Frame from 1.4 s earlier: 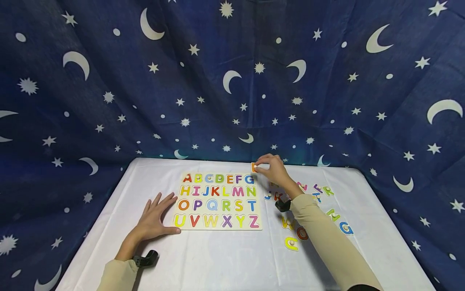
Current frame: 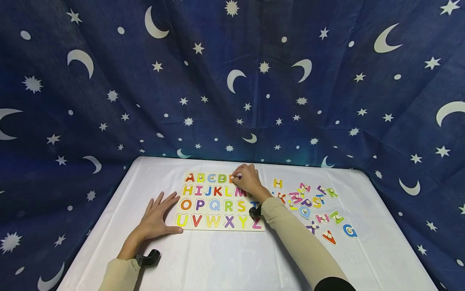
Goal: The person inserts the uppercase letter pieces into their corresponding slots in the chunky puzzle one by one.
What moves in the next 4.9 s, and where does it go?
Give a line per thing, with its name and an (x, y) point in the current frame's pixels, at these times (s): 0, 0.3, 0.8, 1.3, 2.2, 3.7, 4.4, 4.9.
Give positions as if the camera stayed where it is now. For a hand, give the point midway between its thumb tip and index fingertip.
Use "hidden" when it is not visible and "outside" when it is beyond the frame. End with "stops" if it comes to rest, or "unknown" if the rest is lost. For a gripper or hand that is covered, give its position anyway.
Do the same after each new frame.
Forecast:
purple letter F piece: (321, 191) (321, 191) (321, 191) (321, 191) (322, 189) (290, 172) (246, 175) (241, 179)
right hand: (233, 179) (233, 179) (238, 174) (277, 171) (325, 190) (293, 173) (248, 177) (242, 178)

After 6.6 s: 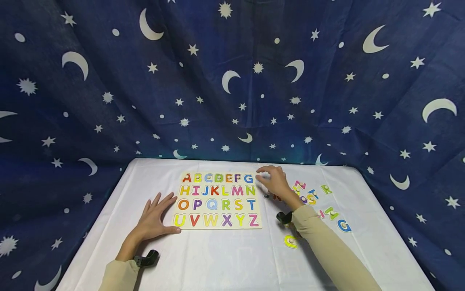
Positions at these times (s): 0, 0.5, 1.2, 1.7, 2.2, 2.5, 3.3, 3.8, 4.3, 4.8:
blue letter G piece: (344, 226) (344, 226) (344, 225) (343, 224) (343, 224) (341, 221) (313, 186) (287, 171) (253, 172) (248, 178)
right hand: (258, 175) (311, 190) (345, 228) (346, 228) (347, 227) (346, 223) (317, 188) (289, 173) (254, 173) (248, 178)

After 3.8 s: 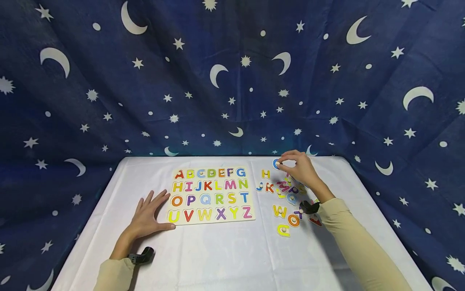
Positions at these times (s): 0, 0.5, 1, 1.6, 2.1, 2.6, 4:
blue letter G piece: (278, 163) (244, 166) (240, 172) stops
right hand: (280, 165) (246, 167) (240, 172) (240, 172) (240, 172) (243, 170) (268, 174)

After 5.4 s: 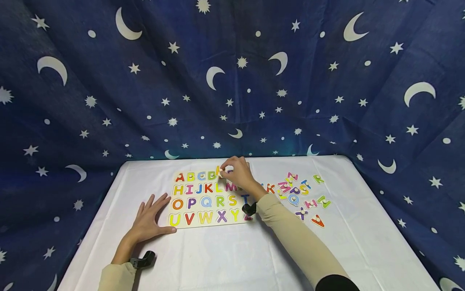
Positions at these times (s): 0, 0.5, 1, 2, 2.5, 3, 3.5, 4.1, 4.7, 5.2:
yellow letter H piece: (219, 171) (197, 179) (178, 189) stops
right hand: (221, 172) (199, 182) (180, 189) (177, 189) (175, 187) (189, 178) (240, 171) (302, 189) (315, 205) (315, 205)

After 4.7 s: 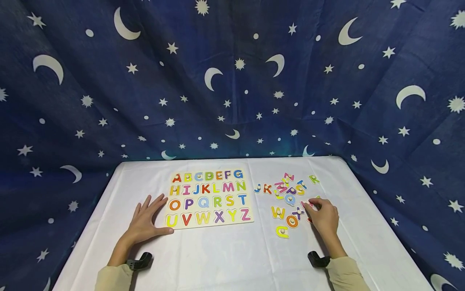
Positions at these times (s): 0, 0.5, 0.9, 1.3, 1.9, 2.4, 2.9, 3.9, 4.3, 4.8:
pink letter I piece: (305, 205) (305, 205) (301, 195) (281, 186) (239, 173) (204, 177) (188, 189) stops
right hand: (311, 204) (311, 205) (307, 194) (287, 185) (241, 175) (205, 180) (189, 186) (185, 190) (185, 189) (195, 180)

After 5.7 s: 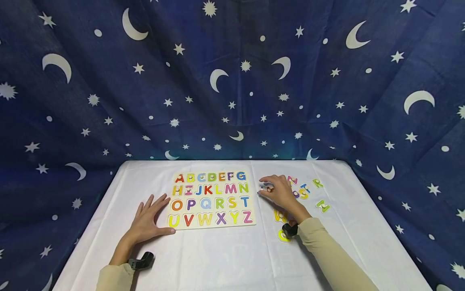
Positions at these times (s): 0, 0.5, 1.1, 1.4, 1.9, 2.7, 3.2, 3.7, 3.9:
blue letter J piece: (262, 190) (260, 191) (260, 192) (260, 191) (247, 182) (207, 180) (199, 190) stops
right hand: (261, 187) (263, 192) (263, 192) (263, 191) (249, 181) (209, 179) (201, 188) stops

